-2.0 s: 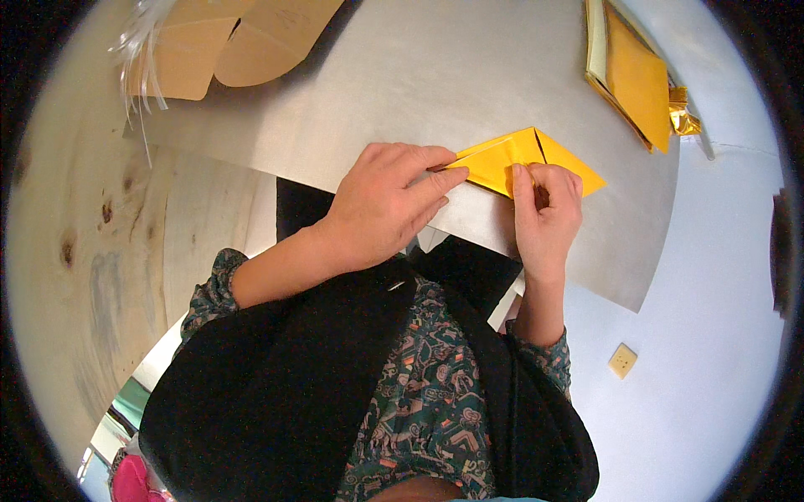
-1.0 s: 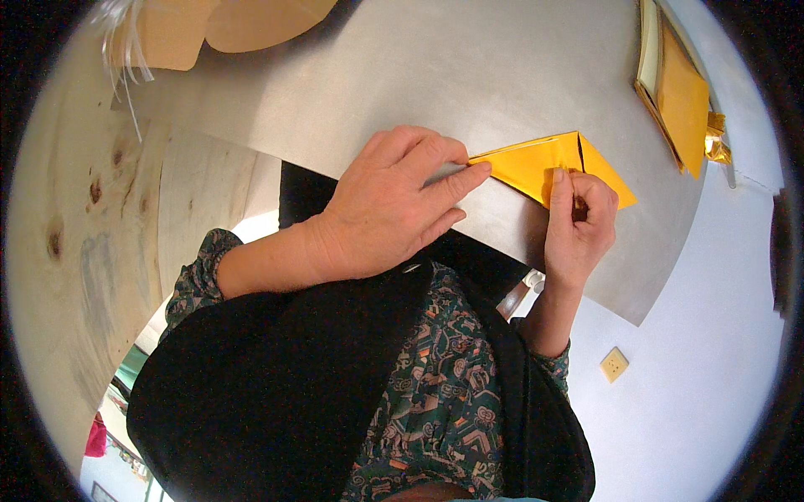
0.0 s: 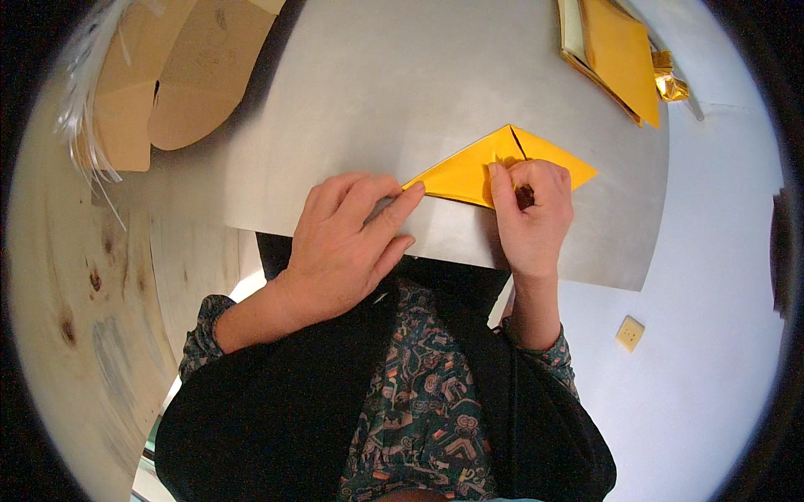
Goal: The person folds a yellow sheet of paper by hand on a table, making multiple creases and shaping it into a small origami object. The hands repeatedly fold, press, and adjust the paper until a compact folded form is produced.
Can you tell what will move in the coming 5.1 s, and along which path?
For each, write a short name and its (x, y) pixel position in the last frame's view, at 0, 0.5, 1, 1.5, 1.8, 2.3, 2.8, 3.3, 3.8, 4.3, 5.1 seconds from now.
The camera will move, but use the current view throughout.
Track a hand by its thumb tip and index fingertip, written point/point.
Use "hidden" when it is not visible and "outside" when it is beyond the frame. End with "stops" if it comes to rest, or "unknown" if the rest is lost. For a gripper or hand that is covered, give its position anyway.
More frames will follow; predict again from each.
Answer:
folded gold foil origami sheet: (500, 163) (499, 162) (493, 164) (500, 164) (500, 168) (504, 166) (509, 173) (498, 169) (502, 172) (499, 172) (483, 201)
left hand: (396, 241)/(415, 191) (392, 240)/(416, 189) (388, 232)/(410, 194) (398, 214)/(427, 183) (394, 209)/(417, 181) (377, 203)/(421, 167) (417, 211)/(448, 173) (454, 255)/(476, 203) (383, 233)/(398, 183) (430, 240)/(452, 189) (439, 168)/(446, 139)
right hand: (494, 170)/(511, 185) (491, 169)/(511, 185) (482, 168)/(503, 182) (479, 163)/(496, 164) (466, 188)/(480, 169) (466, 238)/(478, 199) (488, 246)/(494, 210) (495, 239)/(497, 207) (496, 241)/(495, 211) (506, 249)/(533, 213) (544, 212)/(544, 186)

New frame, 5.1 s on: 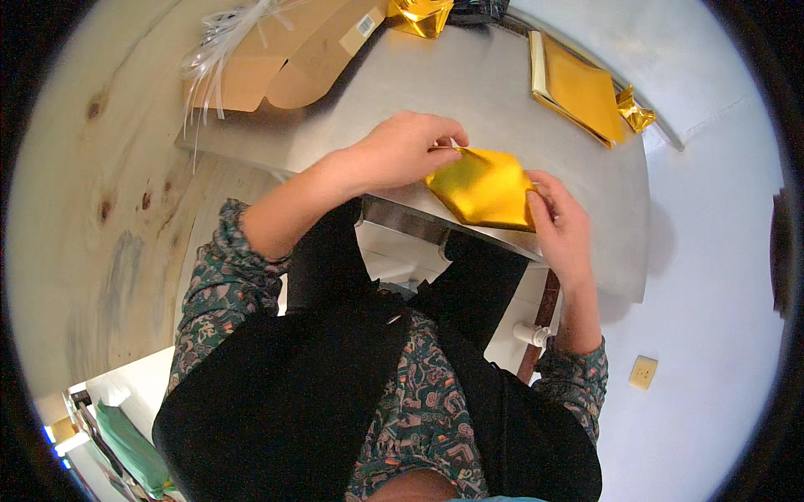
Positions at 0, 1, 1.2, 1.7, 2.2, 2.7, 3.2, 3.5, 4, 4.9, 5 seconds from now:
folded gold foil origami sheet: (484, 188) (479, 192) (480, 193) (474, 187) (472, 188) (471, 188) (477, 192) (484, 193) (481, 175) (489, 169) (489, 168)
left hand: (451, 158)/(456, 142) (469, 217)/(471, 173) (471, 218)/(472, 173) (478, 220)/(478, 170) (445, 216)/(445, 164) (442, 184)/(447, 158) (434, 191)/(445, 165) (435, 212)/(445, 177) (451, 236)/(459, 188) (465, 263)/(479, 209) (465, 263)/(479, 210)
right hand: (532, 198)/(529, 180) (525, 250)/(533, 220) (550, 249)/(557, 224) (482, 189)/(488, 161) (487, 192)/(491, 163) (482, 194)/(490, 161) (490, 241)/(488, 211) (506, 227)/(502, 209) (502, 166)/(497, 153) (491, 158)/(505, 137) (489, 158)/(504, 137)

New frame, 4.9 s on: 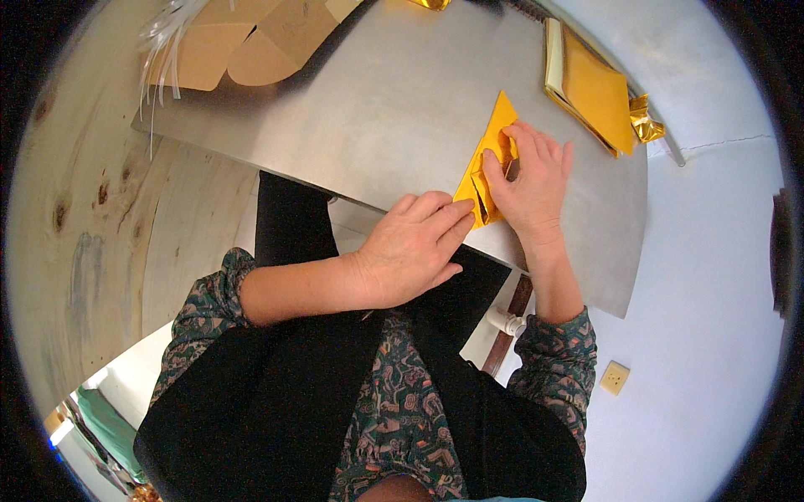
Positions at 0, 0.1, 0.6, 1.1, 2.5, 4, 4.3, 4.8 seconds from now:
left hand: (450, 272)/(472, 216) (450, 271)/(472, 216) (450, 272)/(471, 216) (448, 271)/(471, 216) (479, 142)/(495, 126) (470, 163)/(485, 130) (469, 168)/(493, 130) (472, 171)/(505, 129)
right hand: (490, 155)/(508, 133) (487, 155)/(506, 133) (487, 154)/(508, 136) (485, 152)/(505, 134) (482, 152)/(505, 129) (500, 207)/(511, 173) (491, 179)/(505, 150) (497, 155)/(515, 132)

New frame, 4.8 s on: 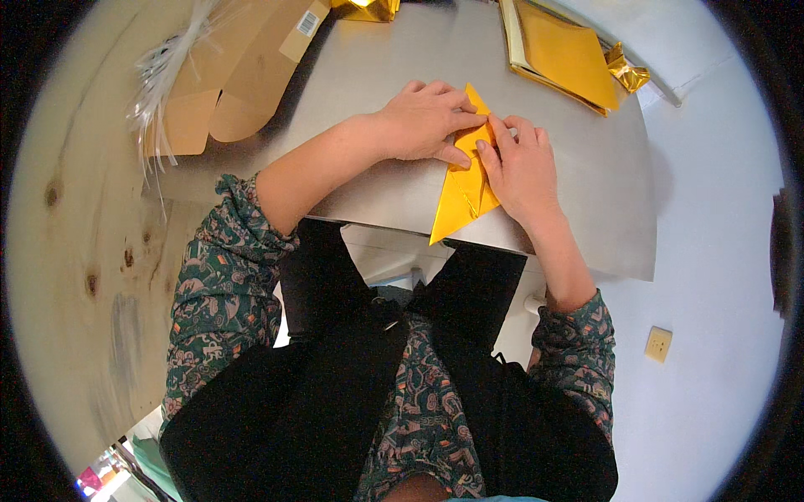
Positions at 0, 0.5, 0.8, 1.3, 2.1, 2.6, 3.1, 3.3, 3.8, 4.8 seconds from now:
folded gold foil origami sheet: (466, 169) (467, 168) (469, 187) (471, 185) (477, 167) (476, 164) (477, 170) (479, 192) (499, 204) (480, 193)
left hand: (461, 168)/(484, 118) (461, 162)/(481, 115) (458, 189)/(478, 133) (450, 214)/(476, 136) (467, 179)/(470, 137) (457, 192)/(473, 138) (459, 199)/(473, 142) (462, 222)/(476, 164) (480, 242)/(456, 175) (477, 218)/(484, 210)
right hand: (481, 146)/(495, 118) (479, 221)/(481, 186) (478, 252)/(480, 220) (481, 246)/(483, 226) (479, 212)/(495, 219) (478, 206)/(494, 219) (504, 261)/(508, 259) (468, 281)/(462, 267) (495, 258)/(488, 245) (528, 240)/(511, 229)

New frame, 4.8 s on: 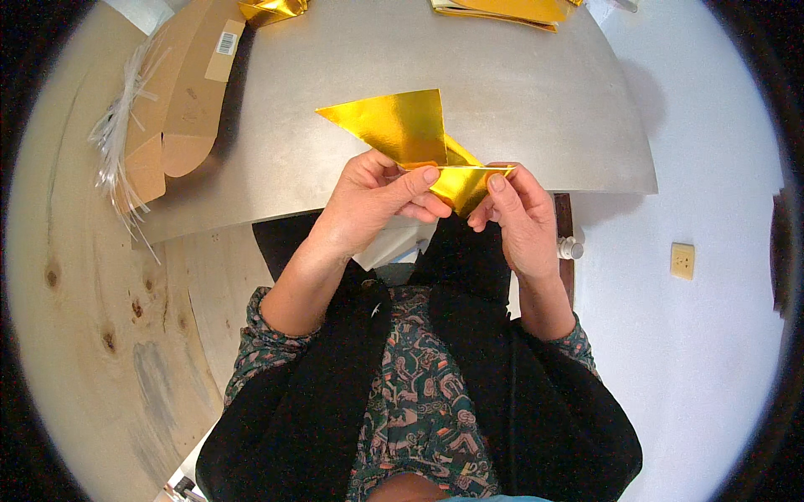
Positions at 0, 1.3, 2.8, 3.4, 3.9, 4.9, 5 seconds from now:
folded gold foil origami sheet: (427, 144) (440, 150) (433, 153) (439, 154) (447, 151) (445, 142) (443, 139)
left hand: (429, 169)/(439, 160) (457, 177)/(460, 173) (442, 171)/(447, 168) (448, 172)/(454, 172) (459, 170)/(464, 169) (459, 162)/(463, 160) (455, 158)/(460, 156)
right hand: (494, 178)/(475, 172) (506, 174)/(493, 178) (491, 183)/(476, 182) (500, 177)/(489, 185) (512, 174)/(497, 181) (491, 192)/(488, 187) (493, 188)/(490, 190)

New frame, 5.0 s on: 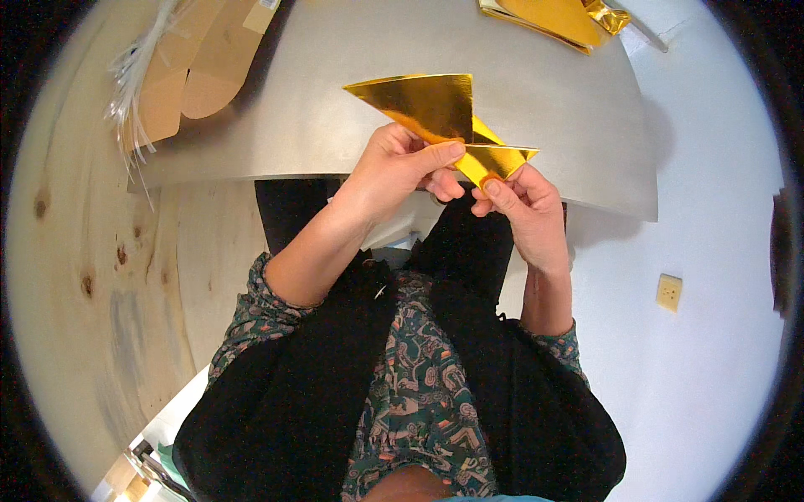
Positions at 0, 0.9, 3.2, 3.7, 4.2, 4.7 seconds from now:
folded gold foil origami sheet: (450, 124) (430, 128) (432, 117) (424, 99) (441, 105) (445, 93)
left hand: (458, 144)/(463, 144) (439, 151)/(447, 145) (416, 138)/(429, 152) (403, 115)/(421, 138) (410, 123)/(416, 154) (413, 138)/(417, 113)
right hand: (489, 181)/(487, 183) (497, 161)/(494, 172) (440, 176)/(452, 156) (477, 153)/(489, 155) (446, 166)/(456, 155) (460, 153)/(468, 136)

